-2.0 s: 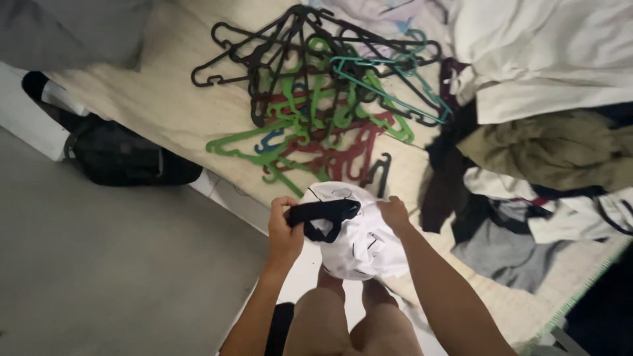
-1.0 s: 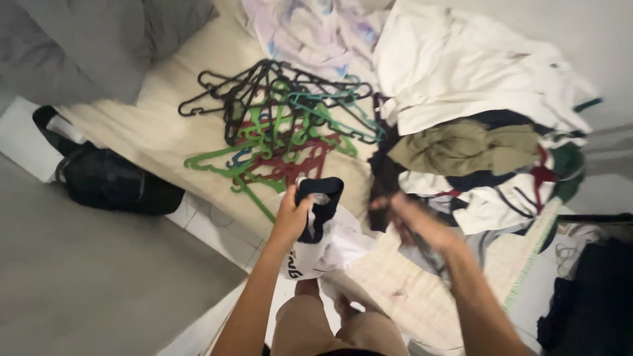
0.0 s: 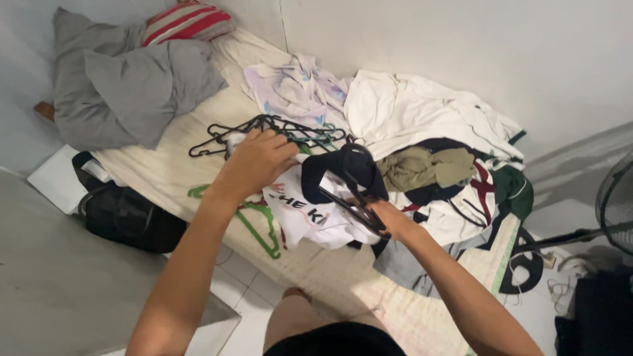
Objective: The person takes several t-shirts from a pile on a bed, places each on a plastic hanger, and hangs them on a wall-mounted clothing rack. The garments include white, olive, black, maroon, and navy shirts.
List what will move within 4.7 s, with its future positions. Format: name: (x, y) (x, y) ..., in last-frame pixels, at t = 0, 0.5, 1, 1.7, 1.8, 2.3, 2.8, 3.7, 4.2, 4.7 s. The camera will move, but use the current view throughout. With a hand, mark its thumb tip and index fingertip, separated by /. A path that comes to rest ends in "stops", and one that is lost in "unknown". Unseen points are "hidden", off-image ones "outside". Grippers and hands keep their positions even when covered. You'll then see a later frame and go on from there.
white shirt with dark collar: (318, 203) (301, 179) (292, 141) (271, 108) (274, 113) (264, 120) (288, 147) (193, 324) outside hidden
black plastic hanger: (351, 196) (301, 131) (323, 88) (301, 69) (303, 68) (281, 75) (296, 97) (137, 283) outside hidden
left hand: (295, 164)/(289, 158) (254, 140)/(249, 131) (236, 96)/(233, 97) (243, 82)/(236, 68) (240, 75)/(230, 63) (222, 86)/(216, 72) (226, 129)/(204, 90) (133, 353)/(126, 355) outside unknown
right hand: (361, 218)/(356, 207) (358, 156)/(354, 144) (348, 112)/(356, 91) (345, 70)/(358, 52) (350, 73)/(355, 78) (347, 58)/(357, 59) (344, 107)/(355, 111) (166, 290)/(183, 283) outside unknown

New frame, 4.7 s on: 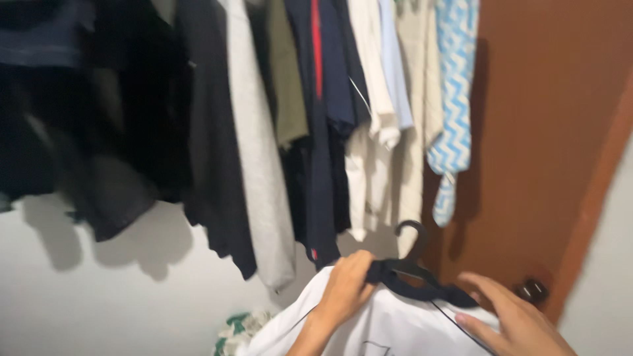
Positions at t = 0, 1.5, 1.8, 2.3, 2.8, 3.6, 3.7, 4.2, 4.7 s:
white shirt with dark collar: (386, 321) (382, 94) (379, 77) (372, 90) (368, 62) hidden hidden hidden hidden
black plastic hanger: (405, 269) outside outside outside hidden hidden hidden hidden hidden
left hand: (376, 279)/(373, 262) (350, 57)/(346, 35) (375, 32)/(365, 11) (379, 31)/(368, 14) (387, 64)/(378, 45) outside outside unknown
right hand: (461, 315)/(466, 277) outside outside outside (379, 62)/(384, 49) outside outside unknown

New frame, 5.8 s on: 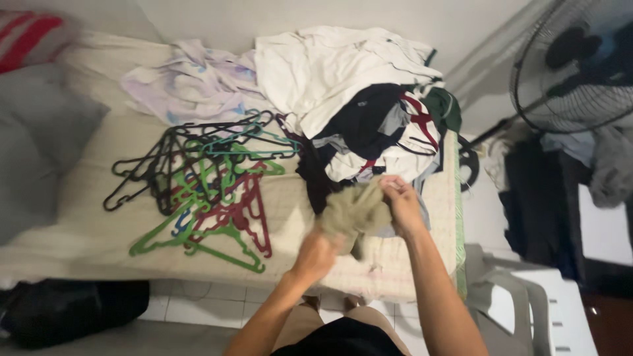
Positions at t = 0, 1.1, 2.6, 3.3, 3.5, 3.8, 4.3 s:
olive t-shirt: (356, 213) (410, 164) (369, 194) (355, 191) (346, 200) (335, 193) (333, 228)
left hand: (344, 236)/(344, 234) (421, 170)/(413, 157) (386, 163)/(385, 161) (326, 175)/(310, 189) (346, 153)/(345, 171) (310, 148)/(322, 150) (330, 248)/(331, 244)
right hand: (383, 183)/(379, 181) (470, 93)/(457, 86) (416, 170)/(401, 160) (417, 113)/(418, 117) (381, 168)/(375, 141) (378, 163)/(367, 167) (356, 239)/(356, 240)

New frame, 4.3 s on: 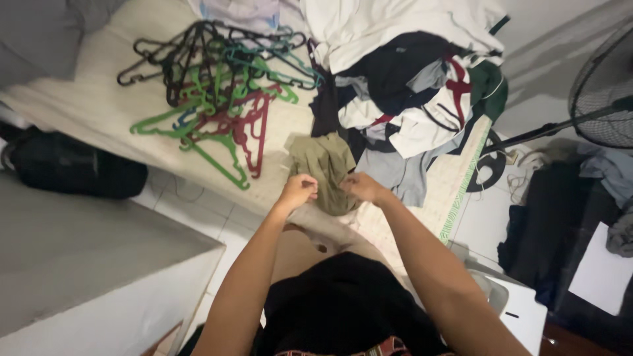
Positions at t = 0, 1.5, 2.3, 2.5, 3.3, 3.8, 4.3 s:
olive t-shirt: (324, 170) (321, 167) (226, 145) (221, 151) (199, 130) (205, 129) (226, 139)
black plastic hanger: (186, 67) (186, 67) (186, 67) (186, 67) (181, 69) (176, 66) (257, 93)
left hand: (314, 186)/(317, 183) (283, 151)/(280, 154) (164, 132)/(157, 125) (168, 122)/(170, 125) (158, 129)/(156, 131) (160, 111)/(160, 116) (200, 73)/(199, 68)
right hand: (342, 186)/(342, 188) (293, 156)/(290, 142) (219, 123)/(216, 121) (203, 115)/(204, 114) (191, 92)/(184, 90) (180, 38)/(184, 40) (283, 60)/(282, 64)

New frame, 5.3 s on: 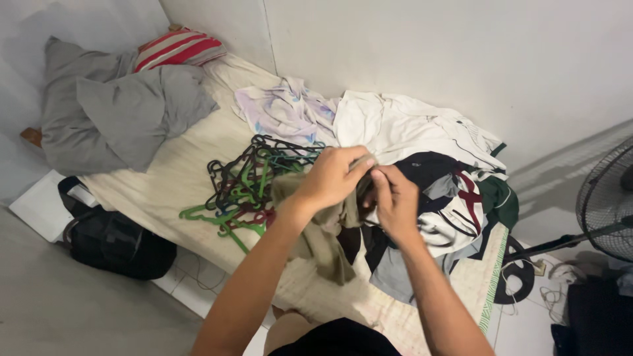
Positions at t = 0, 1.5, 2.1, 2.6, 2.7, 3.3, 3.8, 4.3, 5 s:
olive t-shirt: (321, 222) (283, 223) (354, 187) (337, 212) (349, 215) (353, 210) (301, 217) (195, 304) outside
black plastic hanger: (368, 193) (297, 142) (367, 133) (362, 149) (350, 155) (321, 159) (275, 160) (120, 300) outside
left hand: (369, 161)/(367, 162) (250, 147)/(244, 139) (276, 148)/(266, 148) (299, 174)/(285, 160) (305, 170)/(288, 171) (277, 169)/(257, 173) (221, 187)/(212, 184) (111, 335)/(103, 339) outside
right hand: (376, 174)/(370, 176) (379, 183)/(379, 183) (414, 139)/(423, 130) (413, 153)/(419, 145) (408, 155)/(411, 147) (455, 141)/(447, 147) (357, 149)/(371, 153) (246, 166)/(250, 166) outside

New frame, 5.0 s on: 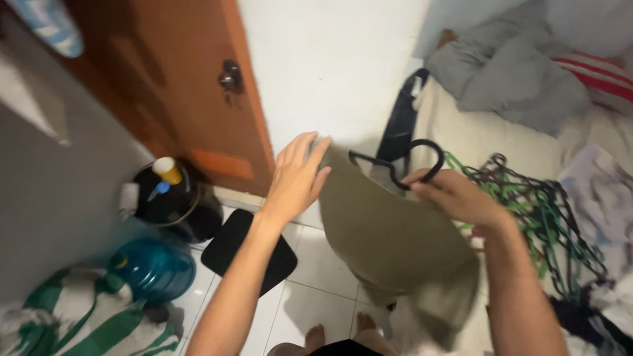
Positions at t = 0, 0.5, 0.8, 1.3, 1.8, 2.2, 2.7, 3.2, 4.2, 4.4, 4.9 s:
olive t-shirt: (401, 242) (358, 217) (375, 184) (214, 146) outside hidden hidden hidden hidden hidden hidden
black plastic hanger: (401, 180) (399, 152) (367, 115) (117, 79) hidden hidden hidden hidden hidden hidden hidden
left hand: (328, 169)/(328, 142) (340, 155)/(321, 156) (293, 149)/(264, 162) (39, 163)/(1, 176) unknown
right hand: (419, 187)/(408, 183) (413, 144)/(408, 147) (415, 107)/(408, 102) (253, 45)/(255, 30) unknown

